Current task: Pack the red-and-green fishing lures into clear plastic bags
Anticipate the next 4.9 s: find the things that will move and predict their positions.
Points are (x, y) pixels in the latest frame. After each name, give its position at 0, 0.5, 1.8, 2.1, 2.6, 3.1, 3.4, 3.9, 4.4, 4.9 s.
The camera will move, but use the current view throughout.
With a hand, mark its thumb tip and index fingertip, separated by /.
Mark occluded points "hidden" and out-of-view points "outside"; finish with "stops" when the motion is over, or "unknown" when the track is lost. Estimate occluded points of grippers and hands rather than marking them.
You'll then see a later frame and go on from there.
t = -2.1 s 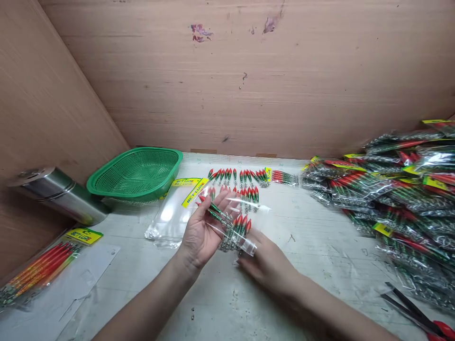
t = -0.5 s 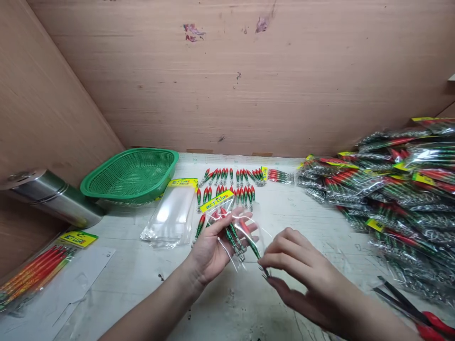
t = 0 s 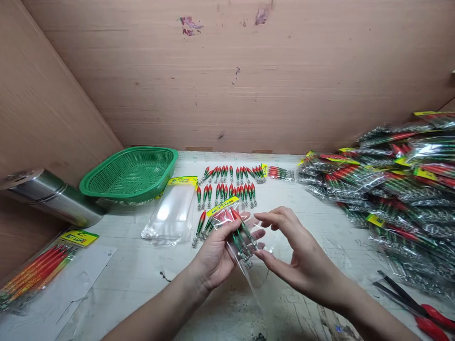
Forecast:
clear lure bag with yellow header: (239, 239) (235, 235) (236, 232) (228, 224) (217, 219) (223, 223) (231, 228) (231, 227) (231, 227) (218, 217)
red-and-green fishing lure: (245, 232) (240, 228) (238, 224) hidden hidden hidden hidden hidden hidden hidden
red-and-green fishing lure: hidden hidden hidden hidden hidden (282, 250) (245, 223) (239, 219) (238, 215) (220, 202)
left hand: (241, 219)/(247, 213) (236, 217)/(240, 210) (241, 224)/(241, 211) (224, 208)/(230, 200) (211, 201)/(218, 193) (221, 206)/(226, 199) (232, 213)/(237, 206) (231, 214)/(237, 207) (233, 215)/(240, 207) (213, 200)/(218, 190)
right hand: (263, 248)/(253, 223) (259, 262)/(258, 267) (268, 240)/(267, 247) (272, 229)/(272, 230) (238, 242)/(230, 238) (314, 273)/(305, 260) (268, 241)/(259, 236) (266, 239)/(260, 243) (267, 239)/(258, 239) (231, 243)/(224, 240)

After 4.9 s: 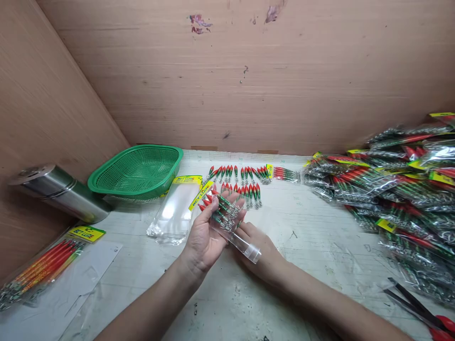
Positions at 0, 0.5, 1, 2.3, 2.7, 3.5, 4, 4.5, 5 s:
clear lure bag with yellow header: (223, 217) (227, 220) (235, 225) (269, 262) (270, 259) (271, 256) stops
red-and-green fishing lure: (226, 202) (231, 207) (241, 213) hidden hidden hidden hidden hidden hidden
red-and-green fishing lure: hidden hidden (276, 249) (280, 252) (281, 255) (283, 255) (279, 255) (281, 253) (283, 254)
left hand: (219, 199)/(224, 190) (226, 205)/(231, 198) (237, 212)/(243, 205) (264, 246)/(274, 264) (152, 255)/(159, 237) (268, 300)/(272, 297) (259, 308)/(272, 319) (258, 284)/(263, 294) (259, 268)/(258, 278)
right hand: (236, 244)/(230, 240) (271, 244)/(273, 246) (299, 283)/(299, 285) (303, 276)/(301, 289) (304, 297)/(296, 304) (329, 282)/(325, 292) (317, 319)/(292, 307) (294, 294)/(291, 299) (293, 276)/(296, 291)

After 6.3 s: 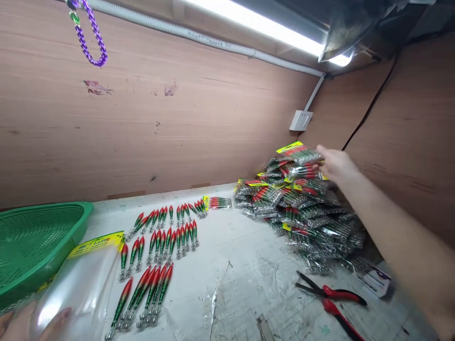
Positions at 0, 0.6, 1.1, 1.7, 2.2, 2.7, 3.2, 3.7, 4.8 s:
clear lure bag with yellow header: (257, 218) (299, 154) (299, 154) (299, 154) hidden hidden hidden hidden hidden
clear lure bag with yellow header: (84, 284) (121, 277) (172, 267) (124, 283) (137, 288) (136, 289) (143, 285) (143, 292) (120, 292)
red-and-green fishing lure: (195, 231) (195, 231) (195, 231) (196, 232) (194, 323) (186, 322) (151, 303) (154, 297) (122, 294)

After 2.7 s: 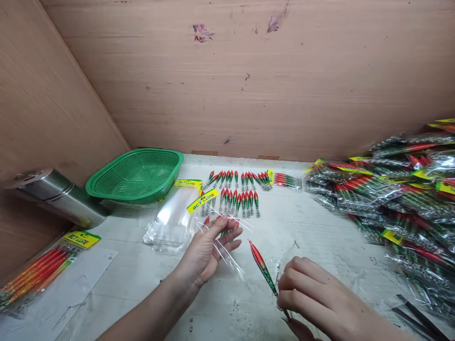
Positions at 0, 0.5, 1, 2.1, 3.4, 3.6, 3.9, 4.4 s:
clear lure bag with yellow header: (220, 225) (229, 225) (230, 230) (212, 223) (228, 228) stops
red-and-green fishing lure: (265, 271) (236, 242) (236, 238) (209, 224) (225, 232) stops
red-and-green fishing lure: (256, 201) (256, 201) (256, 201) (256, 201) (237, 226) (239, 226) (235, 223) (236, 224)
left hand: (227, 219)/(226, 221) (241, 227)/(245, 225) (239, 226)/(245, 226) (217, 213)/(223, 207) (232, 220)/(245, 215) (227, 216)/(244, 215) (232, 222)/(247, 220) (231, 221)/(251, 220)
right hand: (289, 302)/(280, 314) (270, 277)/(253, 267) (271, 265)/(259, 260) (264, 214)/(258, 211) (271, 248)/(259, 244) (274, 250)/(264, 253) (276, 250)/(263, 248) (280, 261)/(266, 253)

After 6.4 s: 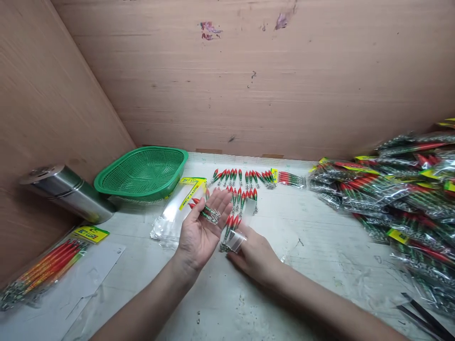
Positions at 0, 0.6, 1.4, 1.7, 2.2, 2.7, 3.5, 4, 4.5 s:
clear lure bag with yellow header: (212, 215) (221, 221) (232, 230) (223, 226) (208, 212) (225, 223) (232, 224) (208, 209) (226, 222)
red-and-green fishing lure: (202, 212) (215, 221) hidden hidden hidden hidden hidden hidden hidden
red-and-green fishing lure: (206, 208) (219, 216) hidden hidden hidden hidden hidden hidden hidden
red-and-green fishing lure: hidden (304, 259) (237, 226) (225, 218) (208, 203) (227, 215) hidden hidden hidden
red-and-green fishing lure: hidden hidden hidden hidden hidden (268, 259) (238, 214) (211, 199) (232, 211)
left hand: (205, 201)/(217, 192) (222, 207)/(234, 201) (240, 221)/(249, 214) (229, 212)/(235, 204) (210, 199)/(218, 189) (231, 212)/(238, 205) (240, 220)/(246, 212) (209, 200)/(217, 192) (232, 214)/(239, 207)
right hand: (233, 251)/(227, 240) (343, 287)/(333, 265) (266, 267)/(263, 259) (252, 312)/(250, 327) (234, 250)/(226, 245) (304, 291)/(295, 296) (266, 239)/(267, 255) (232, 251)/(223, 246) (302, 287)/(294, 281)

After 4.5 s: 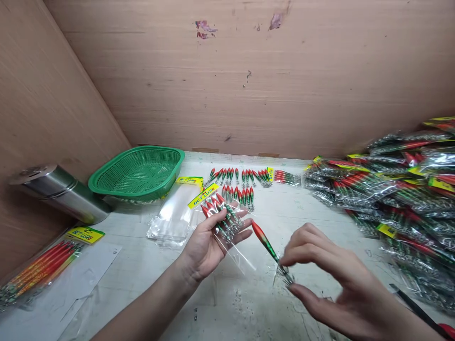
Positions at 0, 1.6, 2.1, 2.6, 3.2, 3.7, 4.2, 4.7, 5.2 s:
clear lure bag with yellow header: (223, 219) (252, 247) (268, 265) (267, 260) (271, 266) (263, 273) (265, 263) (266, 272) (267, 270)
red-and-green fishing lure: (269, 247) (265, 239) (282, 259) (281, 261) (283, 264) (275, 275) (277, 261) (279, 269) (279, 269)
left hand: (228, 211)/(236, 204) (259, 244)/(267, 244) (291, 304)/(262, 255) (291, 308)/(250, 249) (287, 300)/(245, 254) (237, 328)/(265, 333) (249, 303)/(260, 317) (254, 292)/(254, 305) (247, 281)/(246, 288)
right hand: (296, 280)/(288, 273) (291, 265)/(284, 270) (298, 303)/(294, 311) (263, 327)/(266, 318) (401, 291)/(398, 298) outside (310, 324)/(294, 322) (298, 298)/(295, 309) (292, 284)/(293, 291)

